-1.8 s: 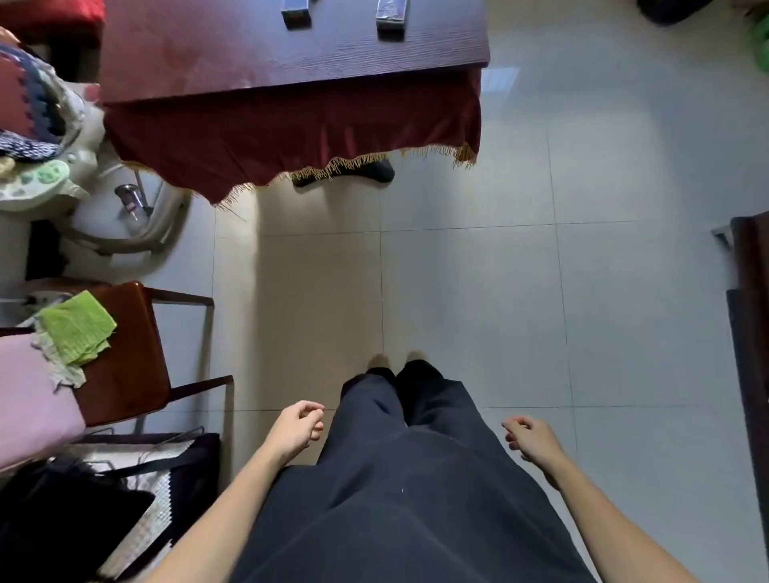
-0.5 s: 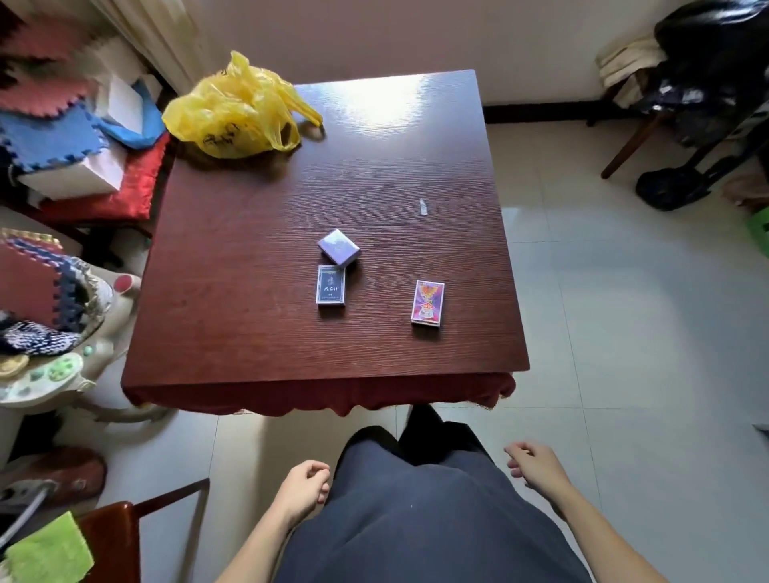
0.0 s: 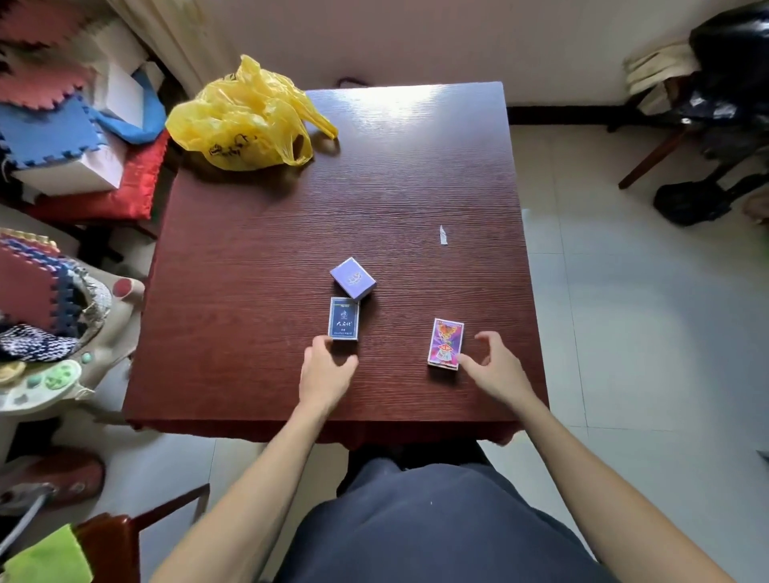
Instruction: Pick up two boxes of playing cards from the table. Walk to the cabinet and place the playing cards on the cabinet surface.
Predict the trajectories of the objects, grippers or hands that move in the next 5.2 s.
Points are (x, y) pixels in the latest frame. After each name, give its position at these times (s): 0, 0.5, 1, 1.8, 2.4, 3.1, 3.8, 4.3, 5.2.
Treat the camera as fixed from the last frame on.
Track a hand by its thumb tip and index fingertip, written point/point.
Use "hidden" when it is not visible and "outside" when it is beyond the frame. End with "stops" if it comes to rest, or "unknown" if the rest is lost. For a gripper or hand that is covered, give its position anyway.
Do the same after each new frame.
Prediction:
dark blue playing card box: (344, 319) (347, 315) (344, 344) (349, 409) (465, 449) outside outside outside outside
colorful pink playing card box: (446, 344) (444, 343) (438, 343) (473, 428) outside outside outside outside outside
left hand: (355, 358)/(334, 344) (363, 330)/(333, 298) (358, 347)/(331, 330) (348, 391)/(357, 391) (484, 447)/(491, 446) outside outside outside outside
right hand: (455, 357)/(474, 342) (435, 375)/(442, 316) (421, 359)/(449, 324) (480, 421)/(469, 397) outside outside outside outside outside

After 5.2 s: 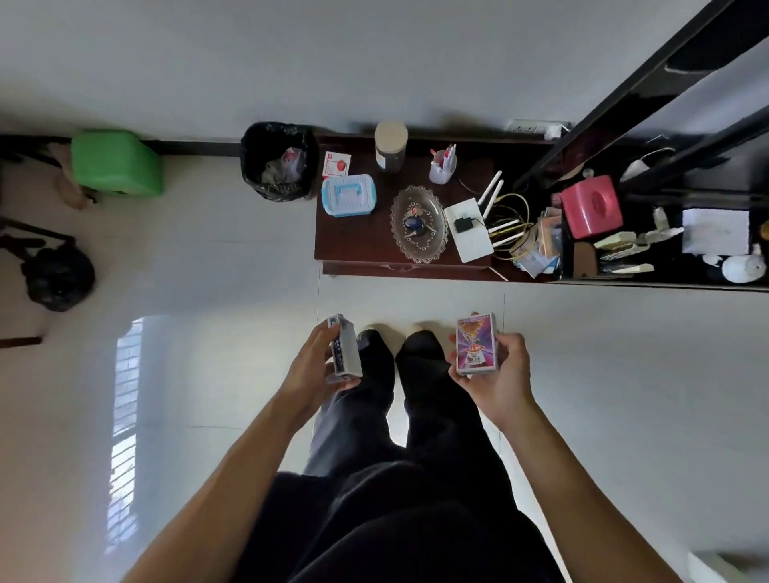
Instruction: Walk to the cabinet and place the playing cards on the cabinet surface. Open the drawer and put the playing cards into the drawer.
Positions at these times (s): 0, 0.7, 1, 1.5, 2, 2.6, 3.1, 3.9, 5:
dark blue playing card box: (344, 349) (381, 318) (376, 307) (356, 272) (352, 246) stops
colorful pink playing card box: (476, 344) (457, 289) (435, 280) (390, 265) (373, 241) stops
dark wooden drawer with metal handle: (402, 266) (402, 266) (402, 266) (402, 266) (402, 266) (402, 266) (400, 268) (401, 294) (399, 324)
left hand: (337, 327)/(350, 331) (380, 307)/(387, 313) (376, 307)/(377, 293) (364, 274)/(354, 259) (362, 249)/(344, 233) (351, 240)/(329, 230) (327, 251)/(323, 251) stops
right hand: (491, 337)/(460, 332) (463, 281)/(445, 281) (436, 282)/(429, 273) (384, 277)/(387, 254) (367, 260)/(372, 231) (371, 253)/(375, 232) (399, 283)/(396, 272) (400, 306)/(396, 302) (393, 288)/(389, 279)

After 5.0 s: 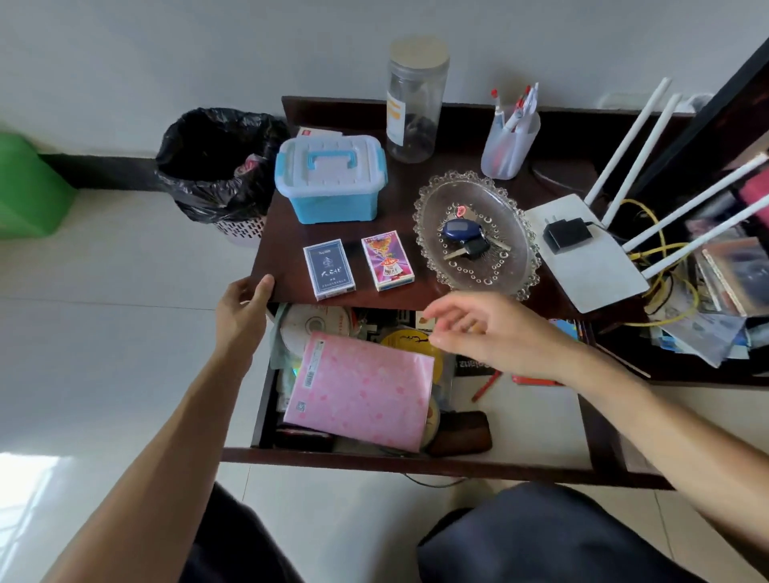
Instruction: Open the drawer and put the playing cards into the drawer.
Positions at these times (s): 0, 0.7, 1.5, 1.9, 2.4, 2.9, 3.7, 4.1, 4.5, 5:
dark blue playing card box: (328, 268) (328, 268) (328, 268) (330, 267) (329, 268) (504, 398) (539, 442) (552, 444) (570, 444) (570, 444)
colorful pink playing card box: (387, 260) (392, 273) (539, 411) (539, 402) (548, 403) (554, 402) (559, 404) (562, 401) (566, 401) (570, 407)
left hand: (267, 277)/(263, 280) (269, 277)/(269, 285) (273, 278)/(258, 284) (356, 278)/(312, 264) (354, 287)/(315, 261) (496, 433)/(511, 386) (526, 451)/(536, 431) (526, 427)/(524, 396) (536, 429)/(529, 399) (556, 440)/(567, 389)
right hand: (433, 340)/(421, 319) (396, 306)/(363, 248) (523, 423)/(554, 378) (523, 409)/(553, 385) (544, 432)/(541, 381) (555, 429)/(544, 383) (564, 390)/(548, 375) (585, 404)/(575, 390) (592, 398)/(577, 389) (593, 397)/(576, 390)

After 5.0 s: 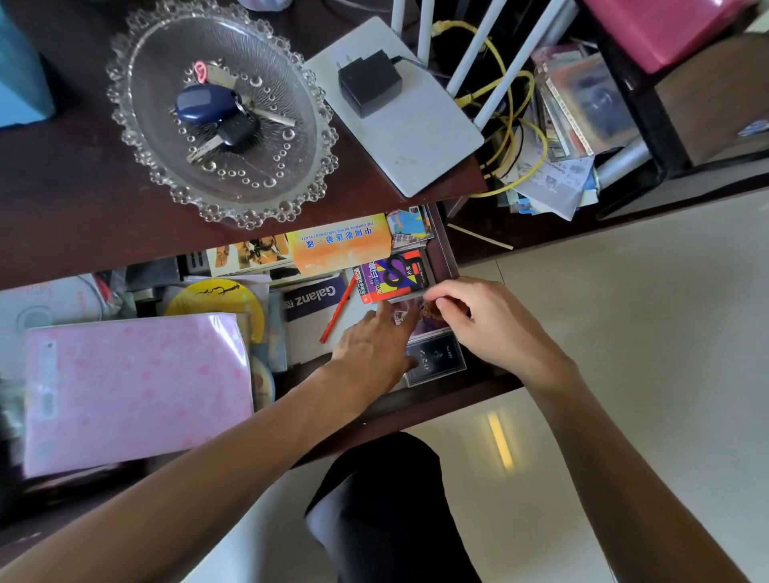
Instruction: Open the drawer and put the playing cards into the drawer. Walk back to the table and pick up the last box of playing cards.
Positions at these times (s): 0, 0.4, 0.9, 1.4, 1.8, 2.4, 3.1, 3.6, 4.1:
left hand: (417, 357)/(420, 294) (399, 352)/(387, 309) (371, 347)/(367, 335) unknown
right hand: (444, 298)/(427, 295) (438, 305)/(425, 298) (432, 315)/(425, 303) unknown

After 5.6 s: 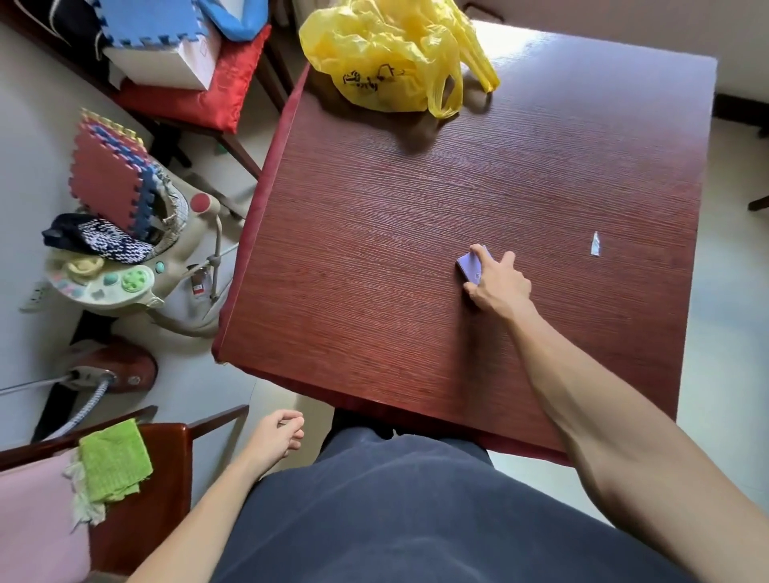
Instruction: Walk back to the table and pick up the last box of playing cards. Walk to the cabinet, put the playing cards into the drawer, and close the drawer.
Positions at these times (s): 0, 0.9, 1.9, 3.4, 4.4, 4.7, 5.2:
lavender playing card box: (473, 268) outside outside outside outside outside outside
left hand: (298, 423)/(302, 422) (359, 446)/(360, 447) outside outside outside outside outside
right hand: (468, 288)/(476, 254) outside outside outside outside outside outside

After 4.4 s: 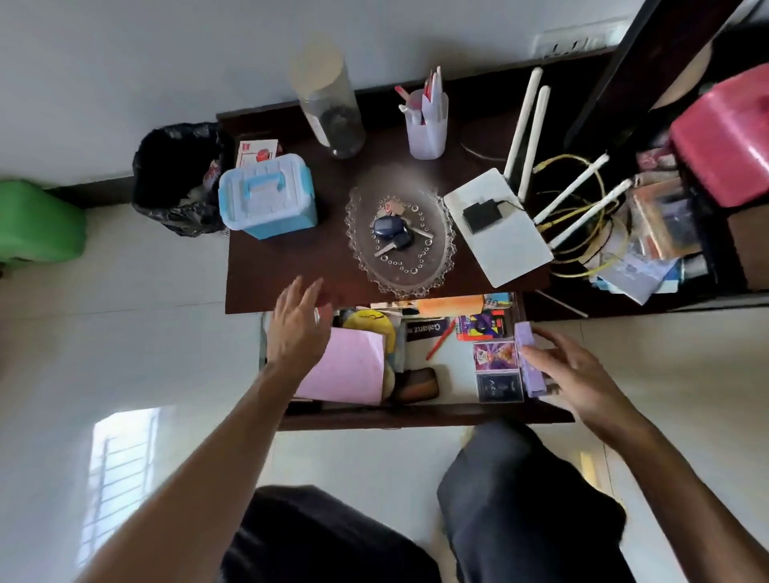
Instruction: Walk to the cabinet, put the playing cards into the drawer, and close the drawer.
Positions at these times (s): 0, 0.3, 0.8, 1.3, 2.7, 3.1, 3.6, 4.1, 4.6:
lavender playing card box: (529, 359) (472, 391) (478, 408) (478, 414) (453, 431) stops
dark wooden drawer with metal handle: (384, 417) (384, 417) (384, 417) (384, 417) (388, 414) (390, 411) (390, 391) (385, 361) (384, 323)
left hand: (329, 309)/(319, 288) (338, 319)/(327, 291) (336, 321)/(326, 290) (333, 322)/(326, 290) (252, 423)/(233, 420) (253, 430)/(261, 428) (251, 407)/(257, 402) (251, 372)/(254, 363) (268, 343)/(253, 326)
right hand: (522, 354)/(519, 333) (483, 368)/(477, 334) (492, 398)/(468, 370) (494, 395)/(470, 381) (542, 419)/(546, 416) unknown

